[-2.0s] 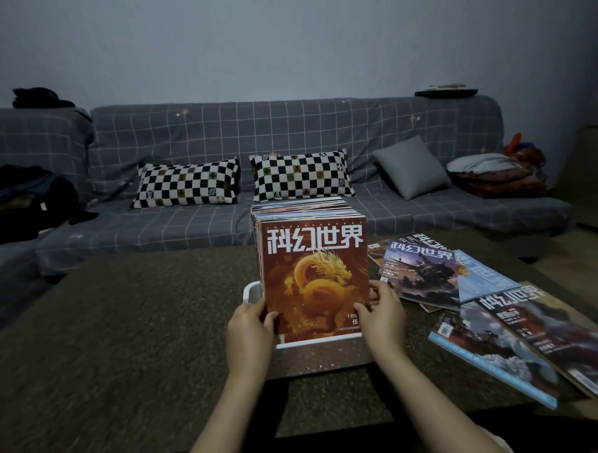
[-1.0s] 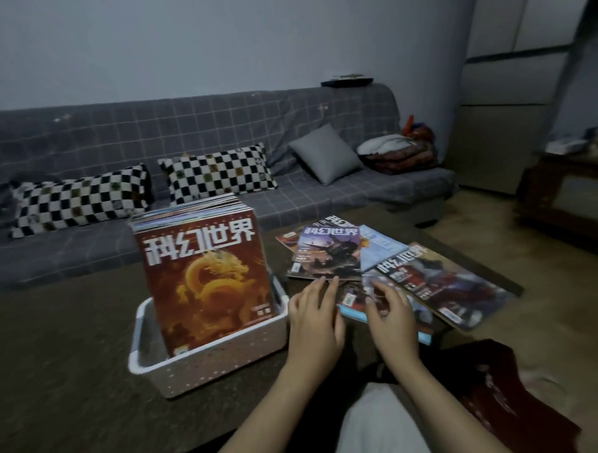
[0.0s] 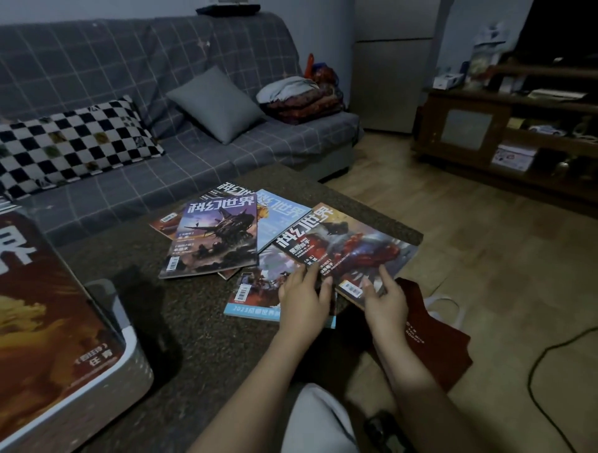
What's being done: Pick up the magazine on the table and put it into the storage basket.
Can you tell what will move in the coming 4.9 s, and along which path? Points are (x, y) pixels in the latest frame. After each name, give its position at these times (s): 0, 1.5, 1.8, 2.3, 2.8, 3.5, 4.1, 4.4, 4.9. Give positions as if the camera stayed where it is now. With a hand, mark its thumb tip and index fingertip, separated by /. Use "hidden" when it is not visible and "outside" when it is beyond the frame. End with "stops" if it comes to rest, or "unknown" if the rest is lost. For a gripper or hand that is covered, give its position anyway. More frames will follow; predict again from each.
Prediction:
magazine with red and grey spaceship art: (343, 250) (143, 259) (8, 273) outside (11, 334) (13, 345) outside outside outside
thick stack of magazines: (7, 205) (7, 205) (7, 205) (7, 205) (7, 205) outside outside outside outside
left hand: (327, 275)/(316, 258) outside outside outside outside outside outside outside outside
right hand: (365, 277)/(380, 262) (212, 315)/(214, 294) (97, 323)/(86, 303) (71, 336)/(83, 321) (70, 342)/(101, 298) outside/(10, 262) outside outside outside

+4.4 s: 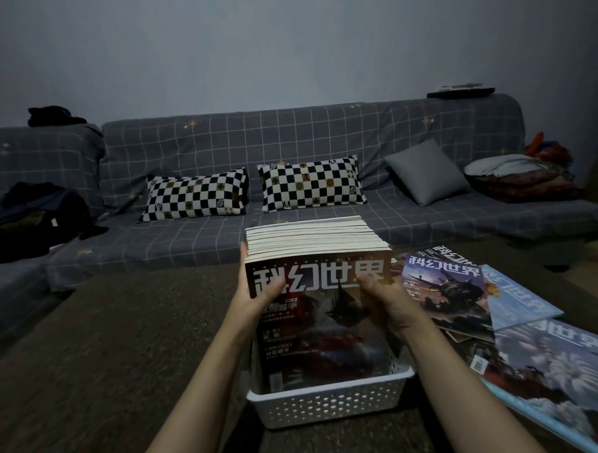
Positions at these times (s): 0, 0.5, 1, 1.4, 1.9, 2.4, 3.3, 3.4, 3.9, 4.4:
magazine with red and grey spaceship art: (323, 327) (317, 323) (323, 321) (322, 318) (321, 313) (303, 308) stops
purple magazine with spiked statue head: (447, 295) (447, 295) (447, 295) (447, 295) (447, 295) (447, 295) (468, 306) (479, 318) (550, 370) (406, 297)
thick stack of magazines: (315, 239) (306, 236) (315, 236) (312, 236) (303, 231) stops
left hand: (286, 285)/(255, 246) (286, 276)/(258, 251) (292, 271)/(259, 247) (293, 277)/(256, 251) (317, 322)/(304, 309) (475, 342)/(475, 341) (439, 317)/(422, 319) (455, 333)/(436, 331) (492, 379)/(476, 371) (342, 347)/(329, 310)
right hand: (358, 285)/(346, 276) (342, 275)/(344, 262) (351, 274)/(346, 286) (353, 274)/(356, 270) (371, 307)/(382, 285) (504, 341)/(497, 335) (521, 335)/(516, 335) (537, 353)/(531, 346) outside (461, 352)/(470, 329)

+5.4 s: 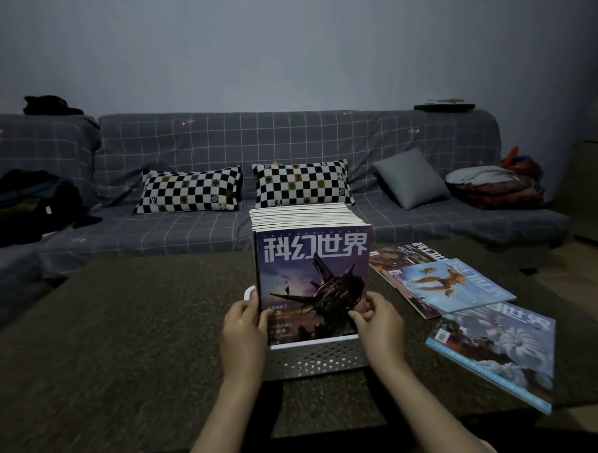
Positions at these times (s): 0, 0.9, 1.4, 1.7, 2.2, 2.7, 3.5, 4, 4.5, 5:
lavender magazine with white spiral shapes: (498, 347) (498, 347) (497, 341) (500, 347) (521, 395) (455, 299) (312, 264) (311, 284) (311, 288) (293, 287)
left hand: (268, 313)/(256, 291) (370, 310)/(374, 306) (458, 337)/(445, 325) (457, 334)/(446, 337) (470, 381)/(460, 380) (387, 325)/(384, 310) (270, 300)/(262, 298) (268, 308)/(259, 304) (264, 309)/(254, 300) (362, 315)/(362, 306)
right hand: (351, 313)/(357, 300) (412, 313)/(415, 305) (516, 368)/(531, 366) (534, 385)/(553, 385) (579, 446)/outside (507, 365)/(521, 352) (350, 296)/(355, 291) (349, 308)/(361, 292) (352, 302)/(361, 288) (404, 307)/(408, 292)

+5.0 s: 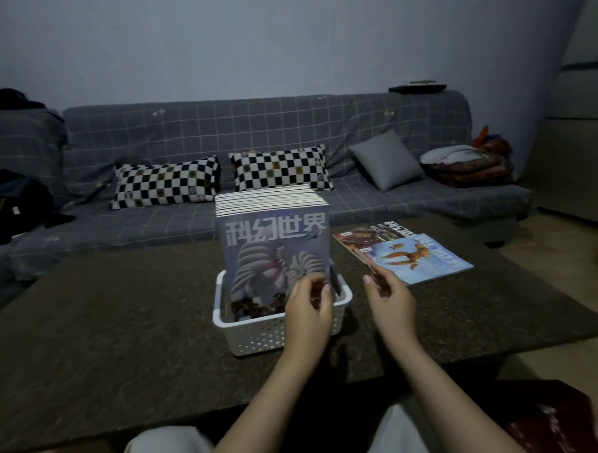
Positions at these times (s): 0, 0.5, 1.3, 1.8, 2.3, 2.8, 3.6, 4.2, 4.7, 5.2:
light blue magazine with orange robot: (414, 258) (414, 258) (423, 267) (433, 271) (360, 252) (282, 232) (280, 263) stops
left hand: (325, 285)/(326, 277) (405, 267)/(401, 259) (403, 260)/(380, 251) (398, 269)/(391, 268) (315, 264)/(307, 260) (238, 255)/(234, 254) (239, 290)/(233, 291) (234, 286)/(228, 277) (239, 289)/(224, 275) (354, 279)/(354, 271)
right hand: (366, 277)/(370, 263) (424, 279)/(425, 271) (427, 273)/(434, 264) (458, 291)/(473, 273) (401, 277)/(425, 244) (329, 240)/(334, 226) (325, 273)/(331, 263) (327, 272)/(334, 267) (325, 276)/(336, 264) (391, 275)/(390, 264)

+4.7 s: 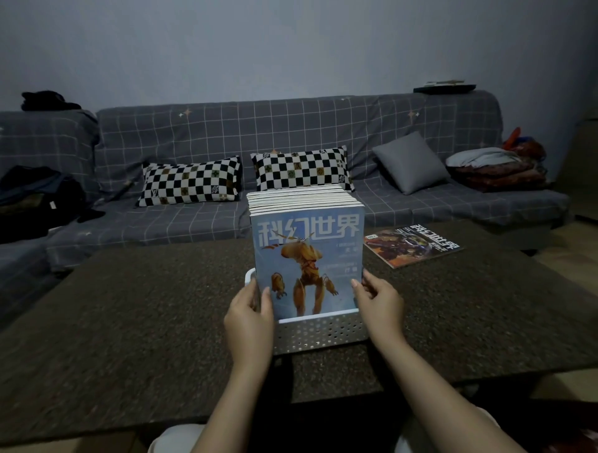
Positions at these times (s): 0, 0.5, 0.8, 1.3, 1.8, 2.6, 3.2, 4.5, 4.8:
dark magazine with armored soldier: (411, 245) (411, 245) (411, 245) (414, 244) (420, 257) (471, 249) (328, 231) (311, 269) (311, 269)
left hand: (268, 289)/(253, 274) (389, 284)/(388, 276) (434, 258)/(427, 250) (405, 238)/(395, 232) (413, 244)/(389, 241) (430, 235)/(422, 230) (272, 239)/(269, 236) (264, 289)/(259, 284) (265, 292)/(256, 272)
right hand: (355, 280)/(366, 267) (427, 281)/(425, 270) (457, 273)/(454, 264) (428, 252)/(431, 243) (440, 256)/(449, 247) (502, 290)/(522, 264) (380, 255)/(388, 242) (356, 289)/(365, 284) (351, 285)/(365, 276)

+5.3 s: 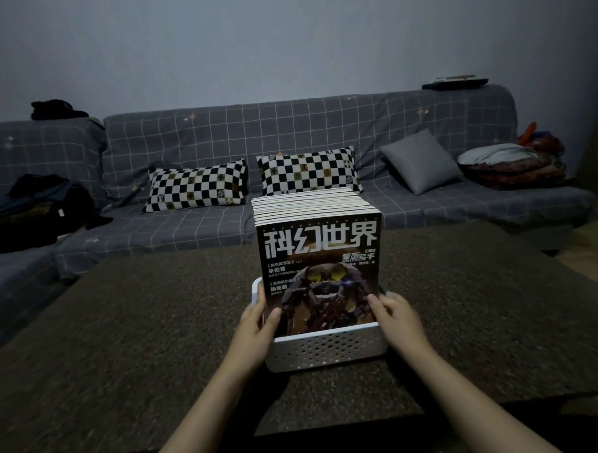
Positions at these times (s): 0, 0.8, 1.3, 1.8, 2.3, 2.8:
dark magazine with armored soldier: (320, 277) (430, 235) (472, 207) (484, 191) stops
white perforated plastic basket: (325, 346) (407, 313) (443, 282) (452, 253) (456, 247) (457, 245)
thick stack of magazines: (312, 205) (418, 180) (455, 162) (461, 151) stops
left hand: (278, 306)/(269, 282) (400, 251)/(364, 239) (446, 223)/(423, 215) (461, 207)/(434, 206) (471, 212)/(455, 209) (472, 210)/(449, 207)
right hand: (370, 297)/(365, 300) (469, 251)/(481, 253) (506, 220)/(514, 223) (512, 203)/(519, 207) (515, 207)/(517, 221) (519, 205)/(517, 217)

